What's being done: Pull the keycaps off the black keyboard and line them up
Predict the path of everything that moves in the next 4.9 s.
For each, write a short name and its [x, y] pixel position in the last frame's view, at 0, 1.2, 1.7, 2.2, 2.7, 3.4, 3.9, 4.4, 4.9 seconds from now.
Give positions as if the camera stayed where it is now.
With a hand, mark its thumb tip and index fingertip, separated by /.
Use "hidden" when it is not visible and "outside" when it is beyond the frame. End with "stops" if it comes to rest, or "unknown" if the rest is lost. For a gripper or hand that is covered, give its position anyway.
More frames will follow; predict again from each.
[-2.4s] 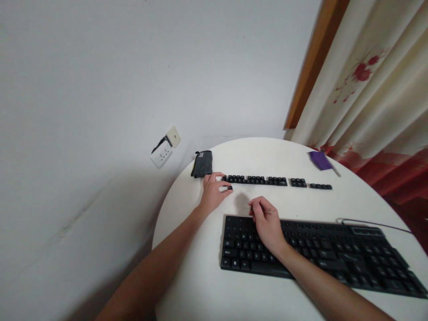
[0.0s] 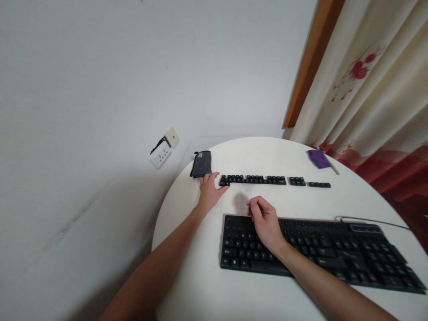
wire keycap puller: [256, 208] [256, 208] [257, 209] [254, 222] [253, 226] [260, 216] [259, 215] [268, 208] [271, 207]
black keycap: hidden hidden [243, 232] [243, 232] [243, 232] [245, 224] [244, 217] [249, 206] [245, 197]
left hand: [225, 186]/[220, 174] [220, 186]/[214, 173] [220, 185]/[214, 173] [216, 182]/[215, 174] [215, 182]/[215, 174] [220, 183]/[216, 175] [224, 185]/[217, 172] [243, 199]/[246, 198] [247, 200]/[249, 194]
right hand: [251, 201]/[248, 208] [251, 201]/[248, 210] [252, 200]/[248, 210] [243, 217]/[252, 233] [242, 223]/[250, 237] [255, 206]/[253, 221] [255, 204]/[253, 219] [267, 197]/[260, 204] [269, 196]/[262, 202]

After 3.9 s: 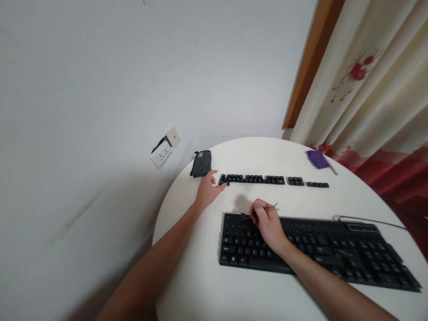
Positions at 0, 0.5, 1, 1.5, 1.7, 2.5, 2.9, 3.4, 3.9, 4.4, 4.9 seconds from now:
wire keycap puller: [258, 213] [266, 206] stops
black keycap: [243, 216] [248, 204] [245, 196] [237, 190] [235, 189] [235, 186] [233, 186] stops
left hand: [224, 184]/[217, 172] [242, 198]/[245, 197] [246, 199]/[249, 193] [239, 193]/[239, 188] [238, 193]/[239, 186] [237, 190]/[238, 185] [234, 189]/[234, 184] [232, 188]/[231, 175] [232, 186]/[229, 173] [230, 187]/[227, 172] [229, 187]/[224, 171]
right hand: [254, 203]/[252, 218] [265, 196]/[259, 202] [268, 195]/[261, 201] [266, 195]/[260, 201] stops

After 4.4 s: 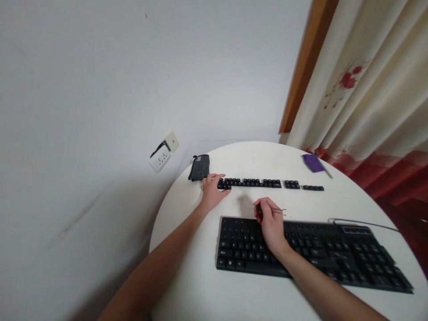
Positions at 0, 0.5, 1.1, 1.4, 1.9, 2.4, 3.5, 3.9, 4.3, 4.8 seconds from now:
wire keycap puller: [262, 210] [262, 209] [262, 209] [259, 212] [255, 228] [257, 233] [265, 218] stops
black keycap: hidden hidden [245, 234] [245, 234] [245, 234] [245, 234] [251, 215] [248, 209] [238, 187] [233, 185]
left hand: [228, 190]/[225, 176] [226, 191]/[222, 174] [223, 189]/[218, 172] [227, 184]/[231, 181] [238, 196]/[241, 197] [239, 197]/[241, 198] [253, 223]/[254, 215] [253, 216]/[250, 213] [240, 190]/[239, 186] [234, 187]/[233, 182]
right hand: [261, 198]/[255, 206] [261, 198]/[255, 207] [261, 199]/[255, 207] [254, 201]/[251, 213] [247, 223]/[252, 239] [246, 229]/[252, 244] [260, 212]/[253, 219] [264, 208]/[257, 215] stops

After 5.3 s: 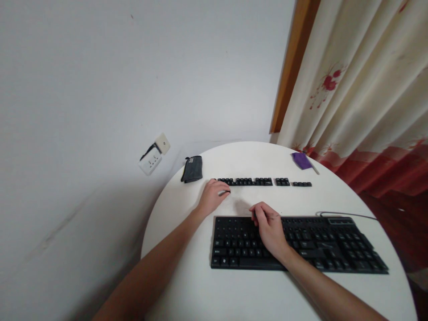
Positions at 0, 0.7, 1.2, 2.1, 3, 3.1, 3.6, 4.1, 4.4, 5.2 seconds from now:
wire keycap puller: [258, 213] [258, 213] [258, 213] [258, 213] [258, 222] [257, 222] [255, 225] [258, 221] [262, 212] [260, 212]
black keycap: hidden hidden hidden [245, 234] [245, 234] [245, 234] [245, 234] [247, 230] [246, 213] [245, 212]
left hand: [229, 192]/[231, 192] [226, 191]/[227, 179] [225, 190]/[226, 178] [224, 189]/[224, 177] [215, 184]/[220, 179] [215, 184]/[220, 179] [216, 185]/[221, 180] [218, 185]/[224, 183] [240, 204]/[245, 201] [245, 215]/[248, 212]
right hand: [256, 206]/[250, 215] [256, 206]/[249, 215] [256, 206]/[249, 215] [255, 206]/[249, 215] [247, 216]/[251, 234] [244, 218]/[251, 235] [244, 221]/[251, 236] [253, 212]/[251, 226] [257, 203]/[254, 215] [256, 203]/[253, 216]

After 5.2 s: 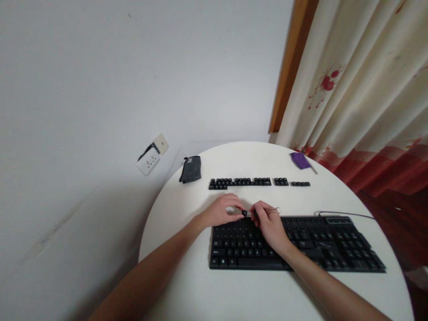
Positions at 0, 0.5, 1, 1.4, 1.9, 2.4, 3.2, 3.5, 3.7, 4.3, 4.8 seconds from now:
wire keycap puller: [259, 212] [258, 213] [258, 213] [258, 213] [258, 213] [257, 214] [257, 214] [257, 214] [257, 214] [260, 213] [258, 221]
black keycap: [244, 212] [244, 213] [231, 190] [232, 191] [231, 191] [229, 188] stops
left hand: [244, 216]/[246, 212] [241, 215]/[246, 214] [231, 192]/[234, 190] [232, 194]/[234, 191] [231, 194]/[231, 181] [229, 190]/[227, 179] [228, 190]/[225, 178] [228, 191]/[226, 178] [227, 190]/[225, 178] [224, 186]/[226, 180] [226, 188]/[230, 183]
right hand: [254, 203]/[251, 216] [253, 205]/[251, 218] [253, 206]/[248, 215] [252, 206]/[247, 215] [252, 206]/[247, 215] [252, 207]/[248, 216] [252, 207]/[248, 216] [252, 207]/[248, 217] [252, 207]/[248, 217] [254, 205]/[251, 218] [246, 219]/[259, 236]

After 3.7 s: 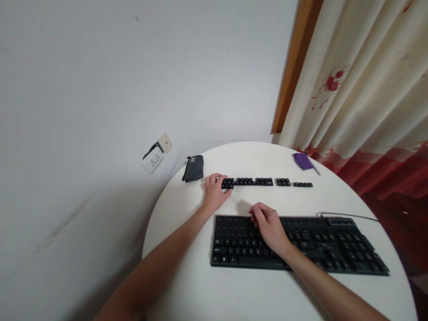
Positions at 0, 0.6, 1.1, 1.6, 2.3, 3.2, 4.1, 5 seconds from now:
wire keycap puller: [259, 213] [261, 213] [260, 220] [260, 219] [258, 213] [260, 214] [252, 236] [253, 236]
black keycap: [251, 234] [251, 234] [251, 234] [252, 233] [246, 212] [245, 211] [234, 195] [233, 194]
left hand: [229, 189]/[227, 177] [226, 185]/[228, 180] [228, 187]/[232, 182] [228, 187]/[232, 183] [248, 219]/[251, 210] [247, 213]/[248, 212] [234, 196]/[236, 193] [233, 194]/[235, 192]
right hand: [253, 206]/[249, 216] [256, 204]/[252, 217] [248, 218]/[260, 235] [251, 219]/[256, 235] [253, 207]/[249, 217] [255, 208]/[249, 216] [245, 230]/[242, 235] [245, 230]/[241, 234]

